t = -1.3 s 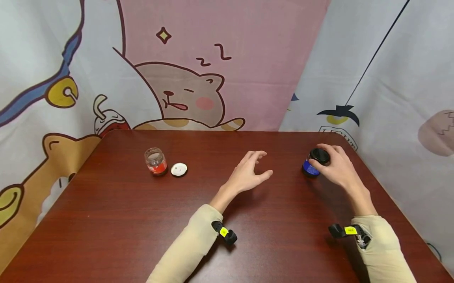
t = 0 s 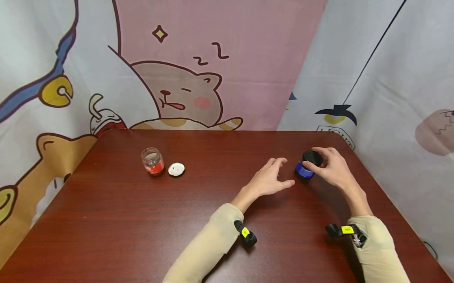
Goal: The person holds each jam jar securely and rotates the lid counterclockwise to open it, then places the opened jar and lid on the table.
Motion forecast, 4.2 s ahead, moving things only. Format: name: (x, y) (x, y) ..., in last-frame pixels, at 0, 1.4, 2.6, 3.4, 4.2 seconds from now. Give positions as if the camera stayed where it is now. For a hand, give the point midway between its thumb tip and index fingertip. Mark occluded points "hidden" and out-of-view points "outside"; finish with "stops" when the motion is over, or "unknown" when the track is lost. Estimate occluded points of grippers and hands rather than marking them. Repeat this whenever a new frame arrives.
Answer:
glass jam jar with blue label: (306, 168) (301, 171) (300, 171) (296, 167) (289, 163)
black jar lid with white underside: (313, 158) (308, 162) (306, 163) (304, 159) (296, 154)
left hand: (296, 171) (308, 169) (311, 172) (308, 168) (299, 164)
right hand: (314, 157) (309, 163) (307, 165) (305, 162) (297, 156)

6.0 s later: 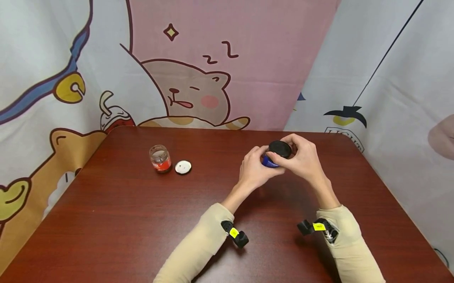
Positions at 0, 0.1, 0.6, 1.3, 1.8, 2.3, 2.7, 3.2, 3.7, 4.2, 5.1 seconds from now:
glass jam jar with blue label: (272, 159) (271, 159) (259, 158) (244, 159) (238, 161) (236, 160) (236, 161) (237, 164) (237, 167) (237, 170) (234, 163)
black jar lid with white underside: (280, 148) (278, 148) (266, 147) (249, 147) (245, 149) (243, 149) (244, 150) (243, 152) (242, 154) (241, 156) (240, 150)
left hand: (284, 159) (283, 159) (271, 158) (255, 159) (249, 160) (247, 158) (248, 159) (248, 165) (249, 167) (250, 169) (247, 164)
right hand: (281, 151) (279, 150) (266, 150) (250, 151) (244, 153) (244, 152) (245, 153) (244, 156) (242, 157) (240, 157) (242, 148)

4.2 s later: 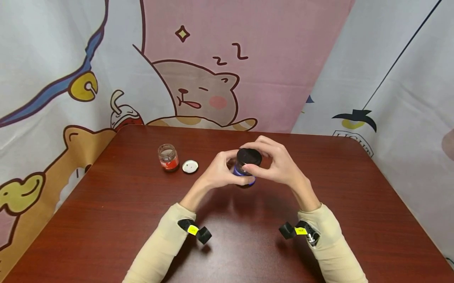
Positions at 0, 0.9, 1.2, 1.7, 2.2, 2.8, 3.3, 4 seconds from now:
glass jam jar with blue label: (245, 171) (242, 164) (241, 161) (243, 166) (244, 166) (242, 163) (244, 165) (243, 169)
right hand: (248, 158) (250, 149) (252, 153) (252, 154) (252, 153) (252, 156) (253, 159) (252, 163)

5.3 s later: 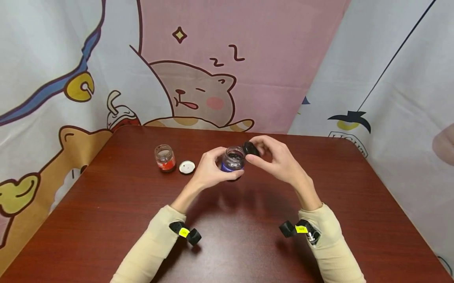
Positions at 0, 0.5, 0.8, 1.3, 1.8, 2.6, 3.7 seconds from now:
glass jam jar with blue label: (232, 163) (225, 159) (221, 159) (217, 159) (214, 158) stops
black jar lid with white underside: (251, 149) (250, 148) (248, 152) (243, 156) (239, 161) (236, 166) (232, 167)
left hand: (244, 164) (235, 160) (231, 159) (226, 159) (222, 158) (220, 161) (220, 162)
right hand: (254, 153) (256, 152) (252, 155) (247, 159) (243, 163) (240, 167) (239, 170)

